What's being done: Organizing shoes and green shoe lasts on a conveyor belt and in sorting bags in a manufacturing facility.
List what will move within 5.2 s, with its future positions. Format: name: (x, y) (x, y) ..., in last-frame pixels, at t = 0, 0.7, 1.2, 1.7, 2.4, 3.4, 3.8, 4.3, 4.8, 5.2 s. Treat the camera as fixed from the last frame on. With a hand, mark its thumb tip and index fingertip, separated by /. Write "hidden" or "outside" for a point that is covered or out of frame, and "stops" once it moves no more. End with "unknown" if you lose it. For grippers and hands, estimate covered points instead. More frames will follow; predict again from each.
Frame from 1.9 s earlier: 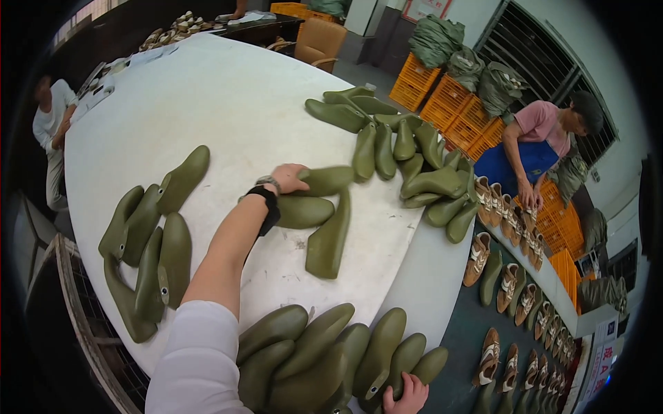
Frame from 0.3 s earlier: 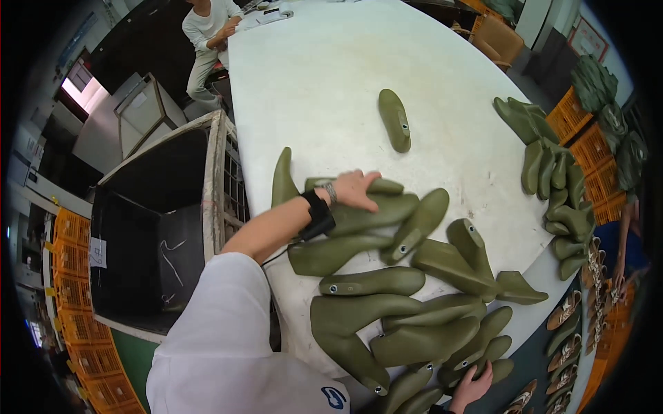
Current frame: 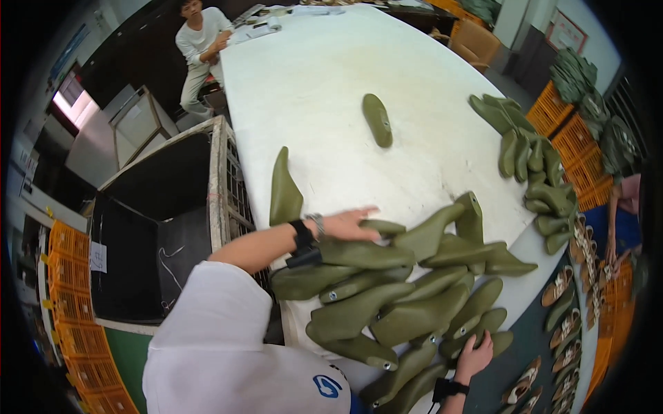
green shoe last: (377, 120) (377, 120) (367, 115) (417, 175) (423, 194) stops
green shoe last: (284, 191) (364, 206) stops
green shoe last: (497, 344) (497, 344) (497, 344) (497, 352) (493, 384) (497, 394) (497, 394) (497, 394) (498, 396) outside
brown and white shoe: hidden hidden outside outside outside outside outside (503, 384) (526, 373) (526, 373)
left hand: (371, 232)/(372, 204) (371, 194)/(366, 186) (376, 130)/(372, 115) (383, 178)/(387, 178) outside/(377, 408) (392, 408)/(407, 401) outside (401, 408)/(411, 399) (400, 407)/(409, 400) (395, 394)/(407, 388)
right hand: (476, 337)/(488, 331) (475, 333)/(488, 328) (465, 343)/(481, 337) (481, 345)/(496, 346) (486, 391)/(498, 388) outside outside (488, 386)/(497, 382) (485, 393)/(498, 385) (469, 399)/(479, 389)

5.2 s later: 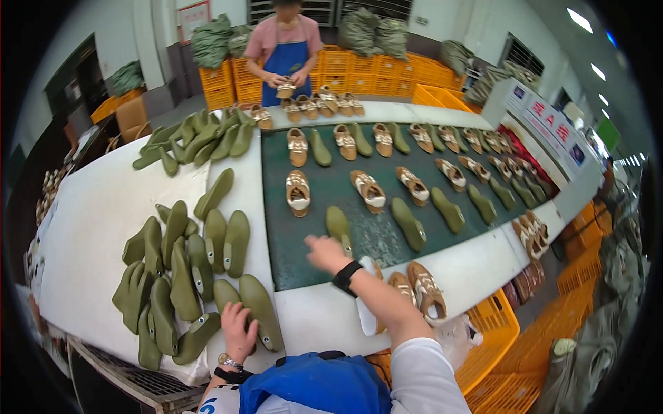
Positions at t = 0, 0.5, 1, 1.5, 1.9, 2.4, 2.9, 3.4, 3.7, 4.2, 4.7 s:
green shoe last: (260, 310) (263, 305) (297, 311) stops
green shoe last: (229, 303) (235, 306) (270, 309) (262, 303) (262, 303) (262, 303) (262, 303) (262, 303) (262, 303) (262, 303) (255, 310)
brown and white shoe: (369, 298) (369, 298) (370, 296) (346, 286) (297, 291) (299, 311) (298, 319) (300, 322) (288, 324) (327, 299) (312, 318)
left hand: (254, 325)/(247, 313) (246, 325)/(233, 306) (274, 326)/(265, 306) (301, 325)/(297, 305) (312, 315)/(285, 268) (297, 315)/(288, 297) (289, 313)/(286, 296) (301, 332)/(304, 328) (296, 316)/(301, 308) (292, 330)/(283, 308) (282, 322)/(277, 307)
right hand: (311, 257)/(306, 245) (260, 340)/(255, 309) (367, 322)/(373, 304) (346, 325)/(344, 310) (304, 346)/(293, 338) (322, 321)/(314, 304) (324, 324)/(310, 321) (335, 309)/(343, 292) (318, 329)/(317, 312) (342, 333)/(346, 324) (299, 343)/(293, 324)

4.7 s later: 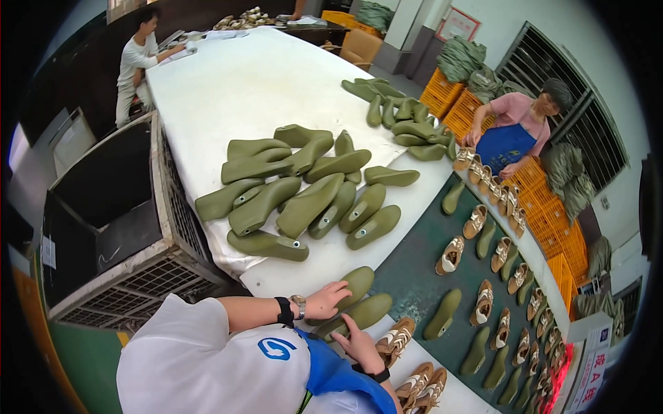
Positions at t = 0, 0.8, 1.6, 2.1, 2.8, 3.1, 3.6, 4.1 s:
green shoe last: (358, 315) (405, 267) (429, 281) stops
green shoe last: (349, 289) (325, 258) (324, 266) (322, 266) (317, 267) (319, 268) (319, 267) (313, 266)
brown and white shoe: (394, 343) (394, 343) (398, 349) (396, 346) (404, 345) (403, 337) (379, 334) (384, 318)
left hand: (337, 309)/(348, 297) (309, 281)/(313, 276) (307, 279)/(312, 273) (303, 275)/(308, 269) (297, 268)/(304, 263) stops
right hand: (333, 336)/(344, 319) (394, 276)/(397, 271) (357, 369)/(363, 362) (353, 361)/(359, 358) (366, 357)/(371, 355) (367, 355)/(371, 354) (350, 357)/(354, 357) (355, 351)/(360, 349)

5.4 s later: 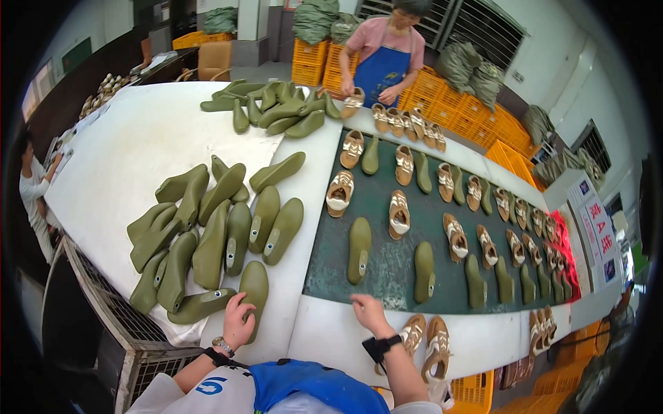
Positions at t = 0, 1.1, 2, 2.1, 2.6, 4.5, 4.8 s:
brown and white shoe: (410, 336) (400, 343) (353, 335) (329, 334) (298, 327) hidden hidden
brown and white shoe: (436, 350) (436, 350) (384, 329) (360, 327) (328, 329) hidden hidden
left hand: (251, 316)/(252, 309) (249, 311)/(243, 291) (245, 309)/(239, 290) (253, 314)/(249, 294) (289, 361)/(307, 347) unknown
right hand: (355, 304)/(352, 297) (380, 370)/(386, 358) (366, 346)/(383, 332) (345, 344)/(360, 329) outside unknown

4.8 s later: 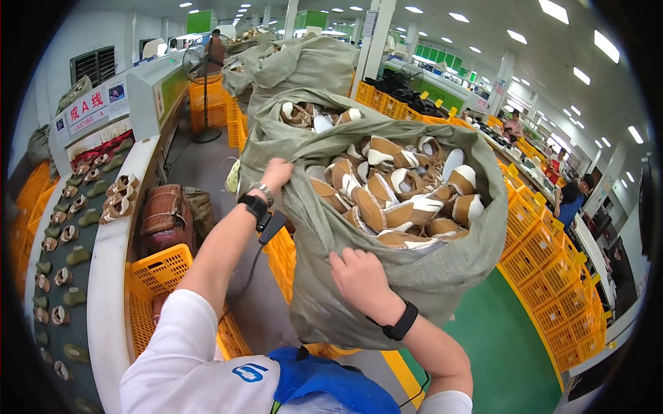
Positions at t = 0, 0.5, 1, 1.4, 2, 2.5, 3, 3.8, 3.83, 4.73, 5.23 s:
gray-green sack of shoes: (394, 228) (393, 225) (398, 229) (402, 231) (423, 237) (405, 237) (396, 233) (405, 211) stops
left hand: (294, 171)/(293, 170) (294, 217)/(292, 216) (286, 273)/(287, 271) (325, 136)/(323, 139) (503, 193)/(498, 190) (479, 191)/(480, 190) (465, 230)/(489, 220) (420, 144)/(418, 142) (419, 141)/(416, 141) (407, 160)/(404, 160) (406, 162)/(403, 161)
right hand: (334, 274)/(335, 262) (359, 290)/(363, 266) (464, 282)/(469, 282) (503, 263)/(509, 253) (502, 248)/(495, 245) (470, 277)/(466, 272) (481, 255)/(480, 252) (475, 192)/(476, 187) (474, 189)/(475, 183) (458, 170)/(452, 169) (458, 170)/(452, 171)

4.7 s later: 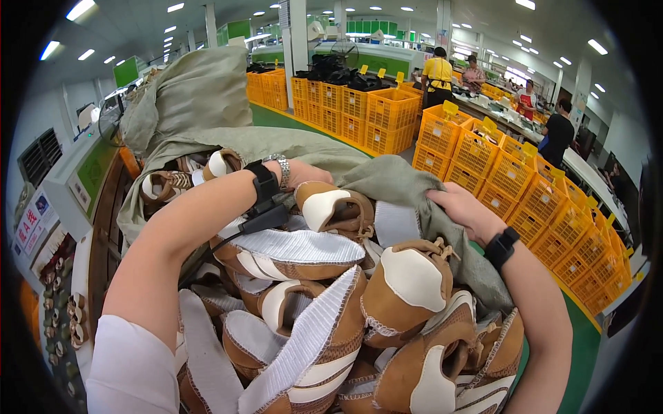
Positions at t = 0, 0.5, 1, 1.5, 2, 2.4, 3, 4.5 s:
gray-green sack of shoes: (347, 295) (347, 302) (318, 311) (300, 322) (310, 313) (314, 314) (328, 313) (298, 381)
left hand: (330, 208)/(327, 205) (330, 209)/(328, 204) (278, 206)/(295, 174) (244, 221)/(262, 183) (252, 193)/(262, 182) (255, 208)/(263, 186) (268, 210)/(271, 213) (198, 330)/(196, 328)
right hand: (429, 201)/(417, 199) (429, 199)/(419, 202) (476, 243)/(467, 245) (499, 240)/(478, 243) (478, 253)/(470, 251) (479, 254)/(476, 257) (460, 261)/(451, 261) outside

